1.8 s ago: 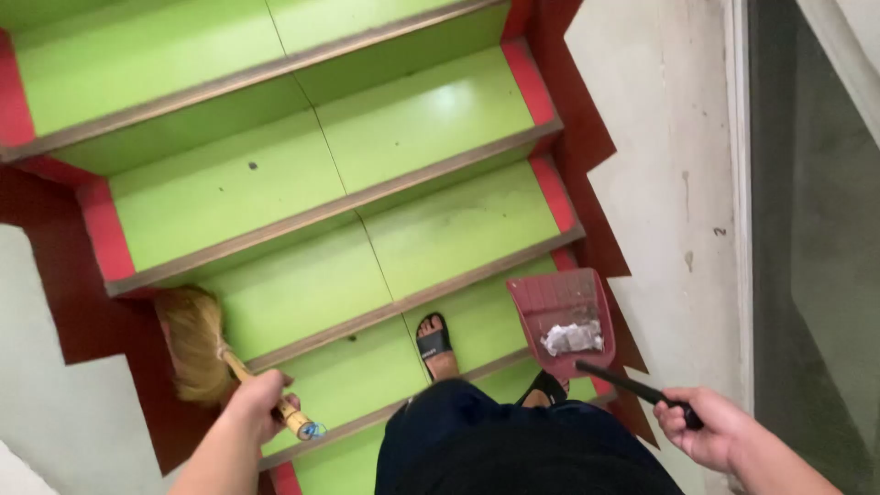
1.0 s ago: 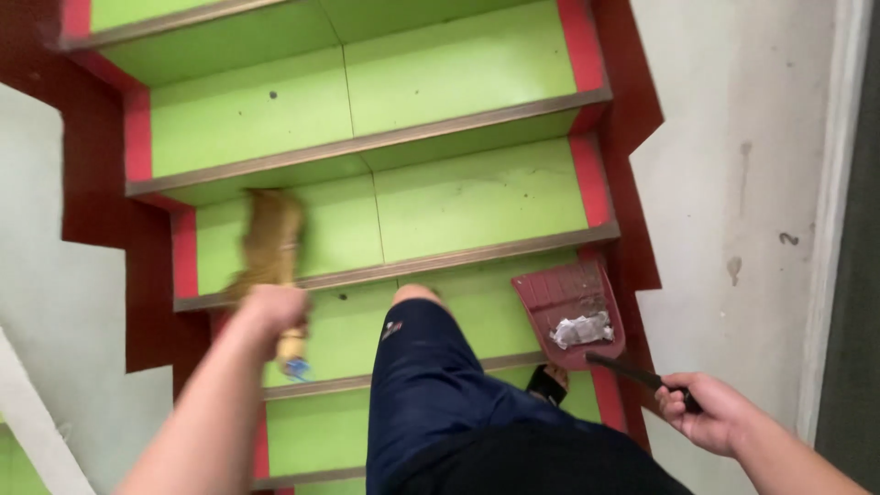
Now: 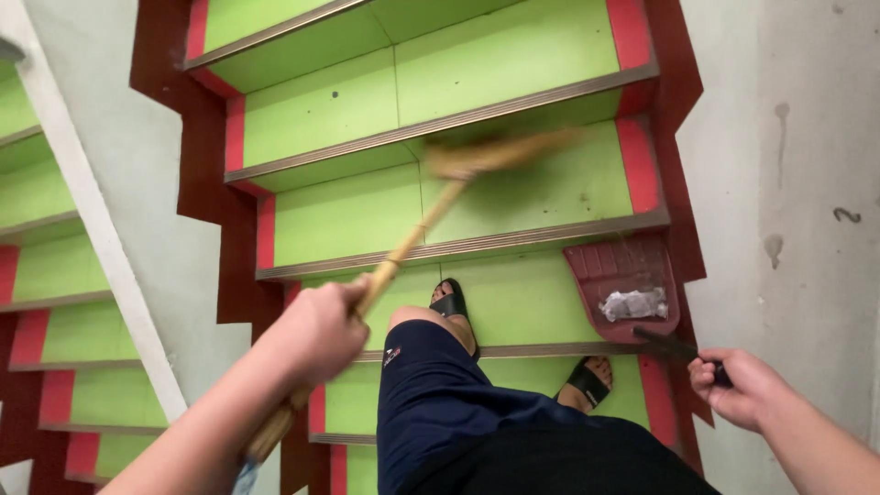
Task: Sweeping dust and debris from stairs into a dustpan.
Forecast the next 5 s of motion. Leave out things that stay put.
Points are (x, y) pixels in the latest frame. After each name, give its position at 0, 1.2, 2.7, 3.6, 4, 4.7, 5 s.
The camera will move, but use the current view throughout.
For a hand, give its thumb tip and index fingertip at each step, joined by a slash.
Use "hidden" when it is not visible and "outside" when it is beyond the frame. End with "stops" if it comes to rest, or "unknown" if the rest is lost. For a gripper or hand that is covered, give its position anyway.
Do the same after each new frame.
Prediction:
straw broom with bamboo handle: (447, 195) (383, 229) (279, 338) (332, 364) (223, 389) (337, 363) (231, 379)
red dustpan with black handle: (626, 292) (623, 292) (613, 298) (520, 327) (501, 334) (562, 368) (566, 374)
left hand: (352, 325)/(368, 287) (328, 334)/(331, 309) (264, 430)/(259, 425) (296, 470)/(303, 448) (216, 487)/(214, 474) (290, 473)/(302, 443) (230, 467)/(229, 463)
right hand: (702, 354)/(705, 360) (693, 352)/(697, 357) (693, 373)/(696, 383) (611, 427)/(596, 434) (611, 494)/(598, 485) (608, 475)/outside (622, 483)/outside

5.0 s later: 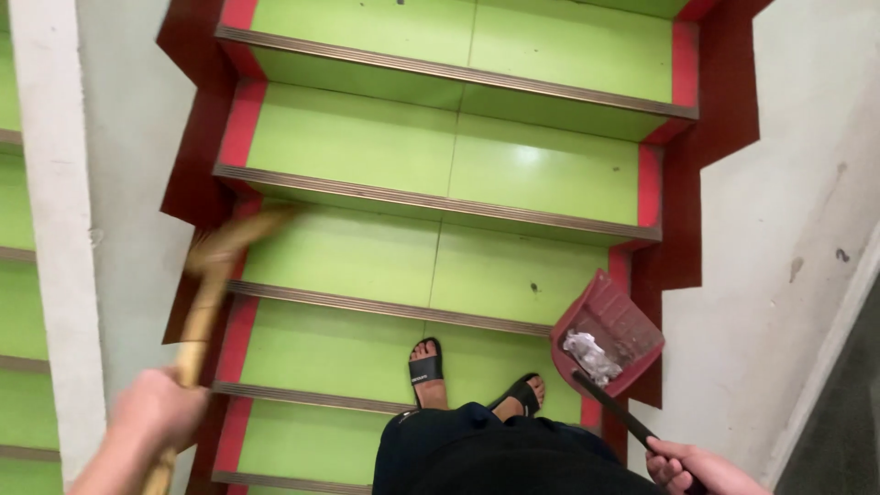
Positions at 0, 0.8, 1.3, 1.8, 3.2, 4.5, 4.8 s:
straw broom with bamboo handle: (214, 282) (533, 302) (308, 285) (317, 284) (631, 374) (680, 435) (475, 342)
red dustpan with black handle: (605, 344) (613, 385) (613, 397) (614, 412) (608, 413) (606, 405) (600, 404)
left hand: (200, 394)/(190, 391) (480, 398)/(466, 371) (289, 348)/(279, 361) (268, 331)/(259, 330) (564, 478)/(554, 432) outside/(592, 488) (418, 457)/(409, 411)
right hand: (650, 440)/(665, 456) (671, 480)/(684, 493) outside outside (651, 478)/(650, 481) (648, 469)/(643, 469) (644, 465)/(640, 466)

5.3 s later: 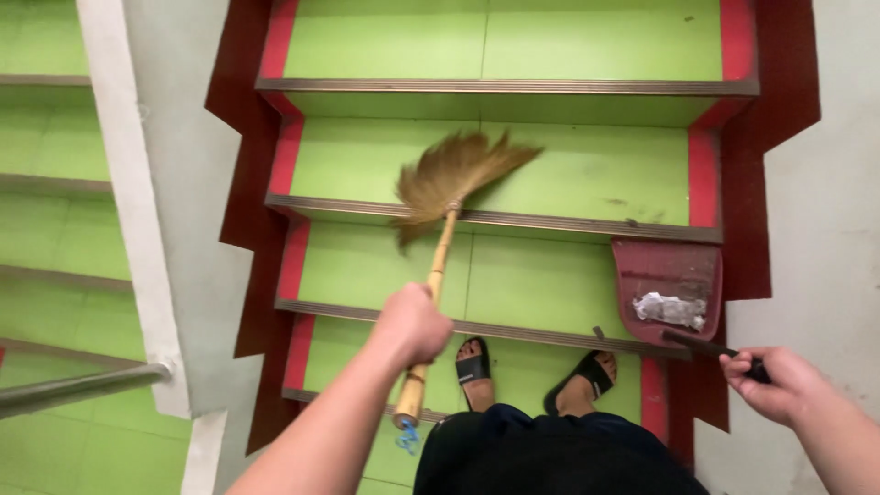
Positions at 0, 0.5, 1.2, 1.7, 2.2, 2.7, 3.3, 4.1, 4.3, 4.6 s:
straw broom with bamboo handle: (450, 223) (584, 239) (504, 189) (766, 177) (573, 218) (234, 278) (419, 282) outside outside outside
red dustpan with black handle: (668, 294) (672, 302) (685, 300) (693, 295) (668, 315) (544, 317) (548, 336) (607, 344) (617, 341) (612, 367)
left hand: (434, 323)/(429, 308) (544, 349)/(529, 328) (462, 278)/(446, 252) (662, 254)/(657, 240) (423, 322)/(436, 277) (185, 345)/(175, 360) (319, 344)/(329, 336) (729, 135)/(821, 77) (653, 274)/(728, 237) (546, 399)/(621, 418)
right hand: (741, 356)/(734, 356) (738, 368)/(735, 367) (755, 364)/(747, 366) (764, 374)/(755, 378) (727, 413)/(716, 413) (627, 406)/(618, 416) (646, 463)/(635, 473) (639, 487)/(627, 494) (638, 488)/(627, 494) (615, 487)/(608, 494)

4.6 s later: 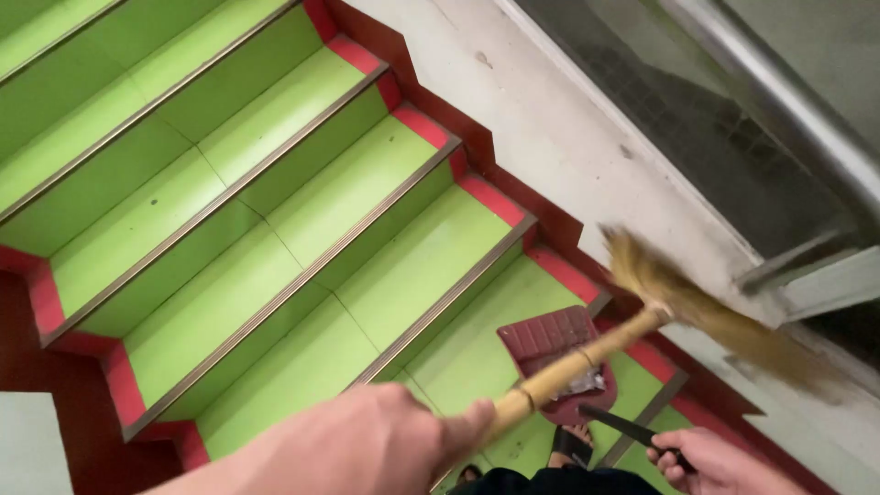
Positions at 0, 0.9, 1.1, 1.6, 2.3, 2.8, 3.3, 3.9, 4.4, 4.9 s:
straw broom with bamboo handle: (641, 325) outside outside (371, 488) (439, 405) outside outside outside outside (548, 413)
red dustpan with black handle: (561, 360) (461, 392) (426, 404) (480, 383) (597, 353) (546, 370) (541, 396) (566, 406) (597, 418) (640, 420)
left hand: (411, 448)/(479, 407) outside outside outside outside outside outside outside outside outside
right hand: (655, 442)/(657, 453) (551, 425)/(552, 436) (519, 404)/(518, 418) (591, 406)/(589, 421) (701, 403)/(699, 413) (666, 404)/(667, 416) (662, 427)/(661, 441) (689, 452)/(686, 464) (729, 443)/(733, 455) (764, 439)/(773, 451)

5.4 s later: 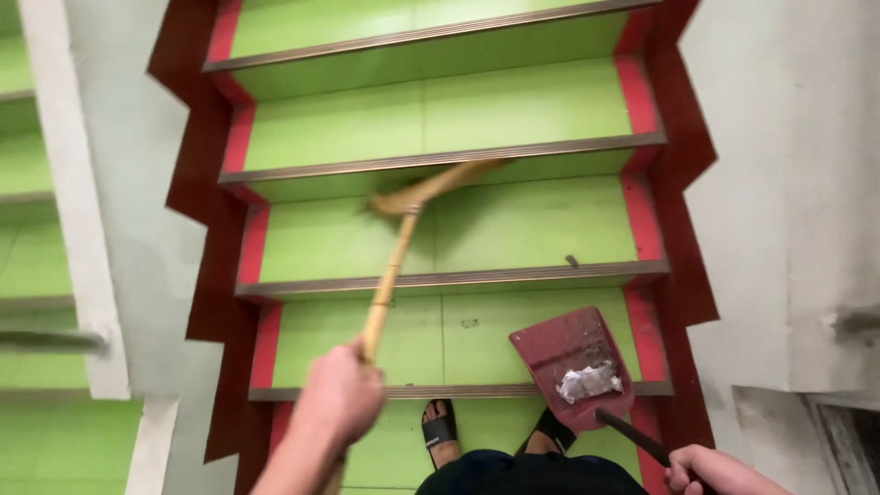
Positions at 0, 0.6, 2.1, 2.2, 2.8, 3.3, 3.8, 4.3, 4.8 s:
straw broom with bamboo handle: (408, 226) (261, 307) (645, 213) (670, 220) (451, 223) (559, 284) (479, 243) (528, 219) (646, 274)
red dustpan with black handle: (576, 370) (516, 375) (624, 331) (631, 330) (631, 333) (632, 331) (635, 332) (634, 331) (639, 337)
left hand: (369, 369)/(368, 350) (260, 398)/(259, 398) (583, 290)/(568, 278) (597, 301)/(581, 293) (383, 371)/(372, 328) (513, 403)/(499, 390) (401, 378)/(382, 364) (504, 282)/(494, 289) (510, 353)/(515, 334)
right hand: (674, 468)/(684, 475) (603, 449)/(613, 463) (693, 405)/(683, 409) (696, 402)/(682, 407) (710, 394)/(703, 398) (715, 402)/(710, 402) (721, 401)/(715, 403) (719, 394)/(719, 395) (723, 403)/(718, 403)

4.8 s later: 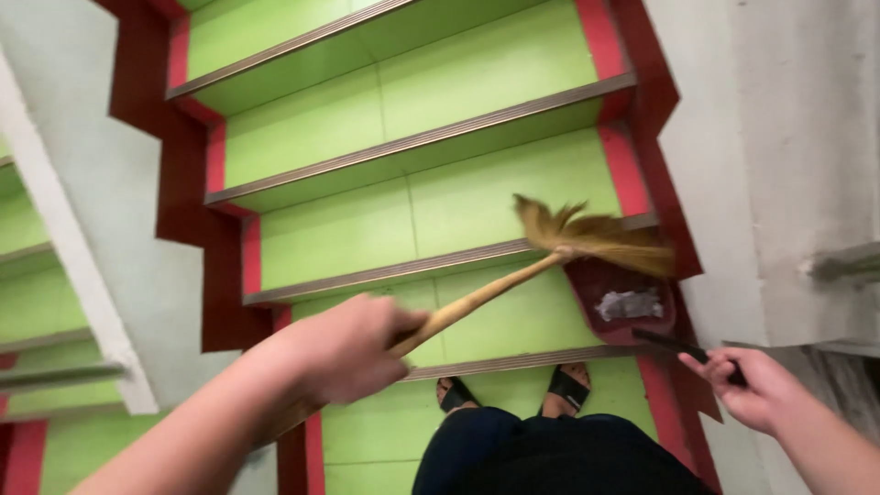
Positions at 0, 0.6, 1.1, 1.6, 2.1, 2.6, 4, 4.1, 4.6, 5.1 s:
straw broom with bamboo handle: (547, 261) (258, 360) (199, 445) (286, 421) (209, 444) (255, 461) (429, 385) (376, 398) (497, 396) (464, 387)
red dustpan with black handle: (624, 296) (589, 319) (503, 342) (475, 355) (510, 368) (493, 354) (662, 441) (659, 434) (661, 428) (662, 425)
left hand: (405, 365)/(424, 340) outside/(254, 489) outside outside outside outside outside outside outside/(479, 492) outside
right hand: (714, 355)/(711, 354) (694, 402)/(689, 404) (600, 447)/(601, 452) (551, 416)/(551, 435) (581, 452)/(582, 469) (562, 435)/(560, 448) outside outside outside (746, 490)/(742, 493)

